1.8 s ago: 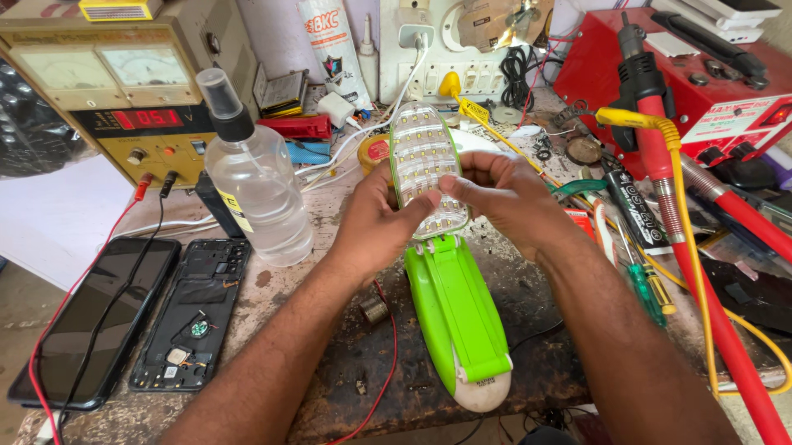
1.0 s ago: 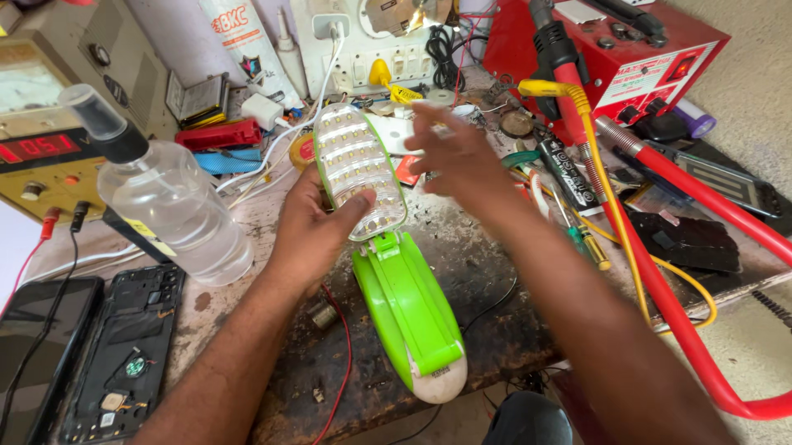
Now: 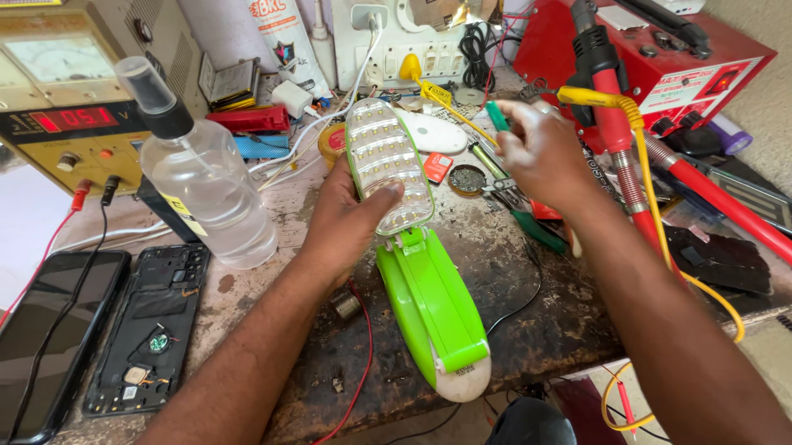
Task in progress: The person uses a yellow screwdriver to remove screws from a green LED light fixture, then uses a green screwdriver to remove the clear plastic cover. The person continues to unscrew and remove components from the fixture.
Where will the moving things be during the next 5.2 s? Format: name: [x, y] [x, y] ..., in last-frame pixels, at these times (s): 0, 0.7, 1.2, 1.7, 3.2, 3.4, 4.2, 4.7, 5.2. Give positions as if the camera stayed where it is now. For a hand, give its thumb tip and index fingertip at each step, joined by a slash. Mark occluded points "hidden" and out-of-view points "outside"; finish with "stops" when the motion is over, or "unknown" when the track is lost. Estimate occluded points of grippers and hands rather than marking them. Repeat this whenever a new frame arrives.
green-handled screwdriver: [501, 124] [520, 192] [466, 200] [501, 181] [500, 208] [484, 223] [467, 202] [450, 210] [466, 197]
left hand: [399, 189]/[391, 148] [399, 191]/[390, 152] [404, 191]/[390, 152] [421, 204]/[380, 144] [413, 205]/[375, 148] [414, 204]/[374, 147] [409, 202]/[380, 150] [410, 203]/[379, 151] [417, 207]/[380, 153]
right hand: [493, 137]/[498, 106] [503, 203]/[510, 198] [441, 204]/[444, 193] [475, 189]/[474, 188] [481, 226]/[485, 214] [467, 241]/[470, 228] [438, 207]/[434, 198] [443, 210]/[430, 195] [445, 203]/[441, 170]

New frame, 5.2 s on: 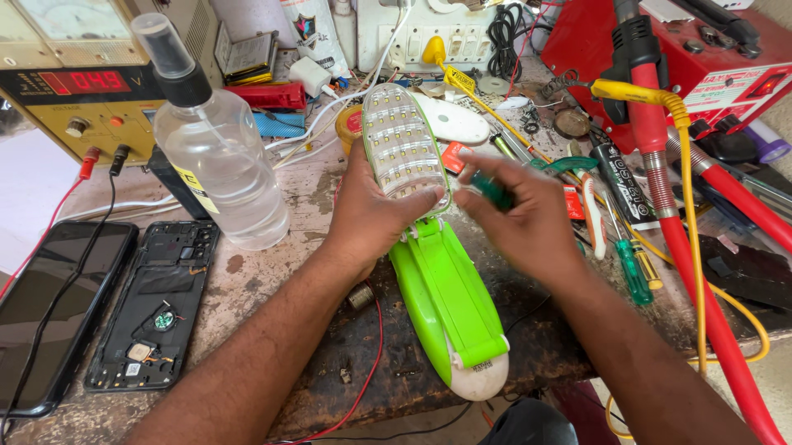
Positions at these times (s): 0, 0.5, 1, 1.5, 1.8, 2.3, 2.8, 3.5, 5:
green-handled screwdriver: [490, 188] [591, 156] [523, 178] [516, 177] [499, 177] [496, 161] [507, 167] [494, 172] [484, 178]
right hand: [467, 193]/[465, 158] [587, 151]/[671, 115] [512, 187]/[571, 142] [500, 187]/[554, 150] [501, 187]/[540, 130] [497, 169]/[527, 86] [495, 164]/[524, 87] [485, 173]/[526, 89] [470, 186]/[497, 121]

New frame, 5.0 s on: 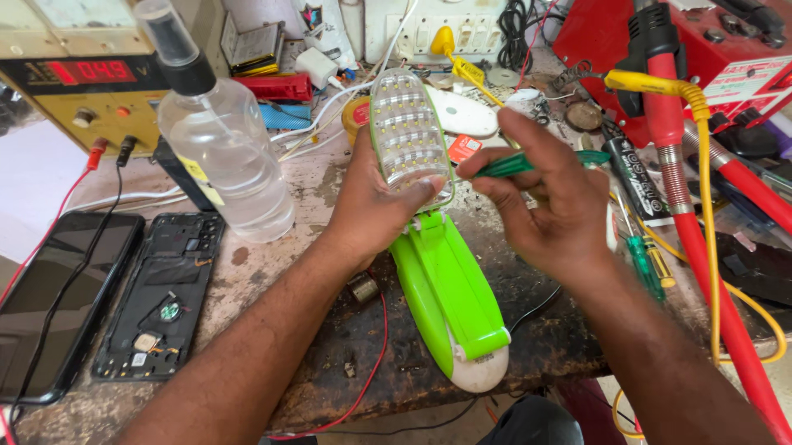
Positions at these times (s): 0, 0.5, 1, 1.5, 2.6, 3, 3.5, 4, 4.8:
green-handled screwdriver: [495, 169] [505, 175] [503, 166] [436, 173] [454, 178] [458, 177] [512, 129] [489, 137] [494, 132]
left hand: [438, 183]/[405, 122] [438, 176]/[408, 127] [400, 138]/[409, 134] [407, 139]/[423, 138] [411, 196]/[429, 141] [416, 191]/[427, 140] [414, 193]/[428, 142] [399, 202]/[403, 185] [383, 281]/[382, 273]
right hand: [480, 178]/[510, 109] [483, 191]/[485, 183] [475, 181]/[476, 178] [418, 188]/[410, 177] [423, 191]/[428, 173] [427, 193]/[432, 173] [507, 141]/[532, 96] [482, 139]/[531, 71] [487, 132]/[531, 68]

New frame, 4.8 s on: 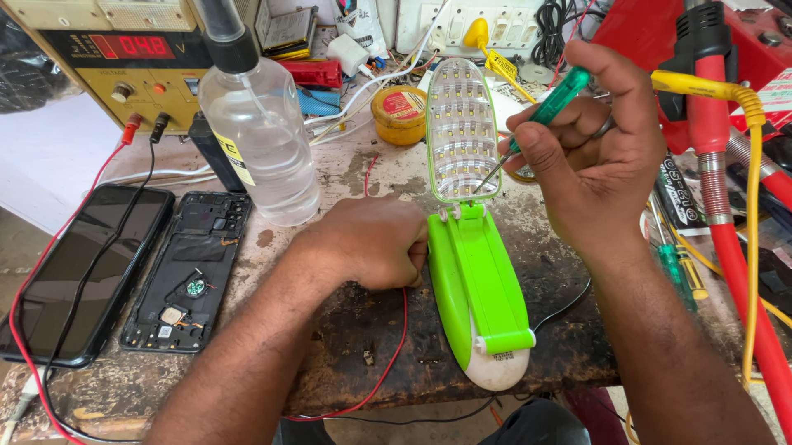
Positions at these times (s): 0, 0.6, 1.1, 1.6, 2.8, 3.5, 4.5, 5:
green-handled screwdriver: [533, 127] [576, 105] [591, 103] [586, 109] [489, 161] [482, 163] [481, 155] [478, 164]
left hand: [405, 274]/[405, 265] [460, 175]/[461, 161] [467, 171]/[472, 154] [469, 176]/[476, 131] [411, 183]/[467, 121] [414, 176]/[454, 148] [455, 150]/[447, 153] [450, 156]/[444, 154]
right hand: [526, 126]/[580, 62] [572, 103]/[641, 45] [589, 106]/[674, 45] [574, 118]/[672, 55] [474, 170]/[511, 123] [468, 174]/[495, 131] [457, 173]/[459, 96] [450, 181]/[458, 100]

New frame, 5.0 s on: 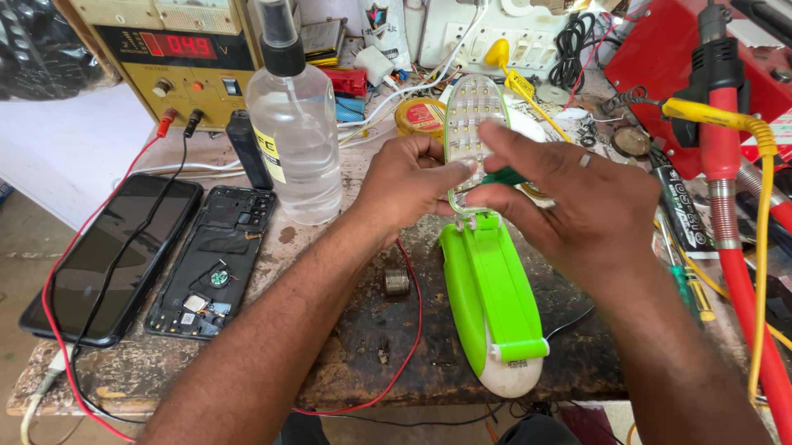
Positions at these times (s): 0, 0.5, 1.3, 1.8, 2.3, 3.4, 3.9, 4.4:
green folding LED lamp: [488, 232] [488, 231] [487, 231] [486, 232] [482, 236] [471, 235] [476, 239] [484, 240]
green-handled screwdriver: [502, 177] [507, 175] [500, 181] [497, 181] [598, 144] [515, 185] [548, 135] [547, 134]
left hand: [469, 168]/[462, 166] [471, 168]/[464, 168] [473, 170]/[466, 168] [469, 171]/[458, 168] [469, 169]/[461, 147] [482, 115]/[482, 93] [493, 127]/[487, 110] [499, 126]/[493, 109]
right hand: [473, 191]/[488, 115] [480, 190]/[497, 114] [489, 190]/[481, 128] [492, 187]/[489, 138] [578, 150]/[564, 124] [502, 193]/[514, 180] [518, 129]/[511, 130] [514, 126]/[511, 125]

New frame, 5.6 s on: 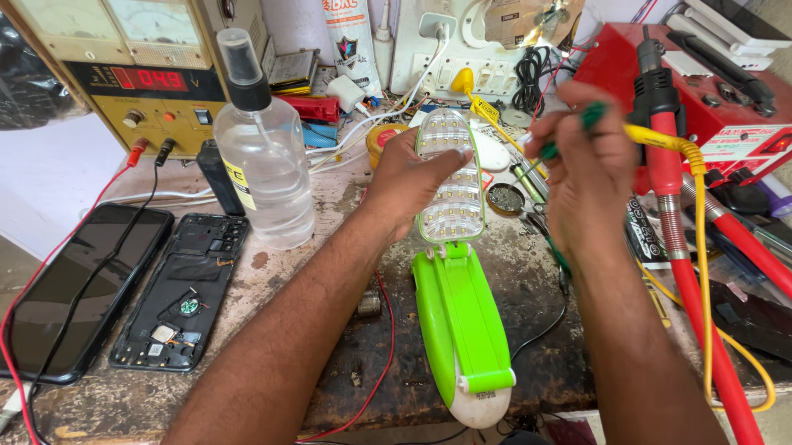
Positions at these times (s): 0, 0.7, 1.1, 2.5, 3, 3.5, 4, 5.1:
green-handled screwdriver: [559, 143] [544, 142] [542, 142] [564, 141] [579, 175] [559, 331] [539, 167] [500, 164]
left hand: [473, 154]/[469, 135] [471, 155]/[465, 138] [471, 154]/[465, 137] [461, 153]/[458, 135] [456, 156]/[454, 130] [451, 156]/[453, 132] [455, 159]/[455, 135] [462, 158]/[458, 145]
right hand: [558, 121]/[564, 100] [536, 137]/[582, 122] [533, 140]/[579, 119] [548, 133]/[568, 102] [540, 184]/[544, 165] [529, 341]/[529, 321] [509, 173]/[506, 173] [473, 158]/[473, 151]

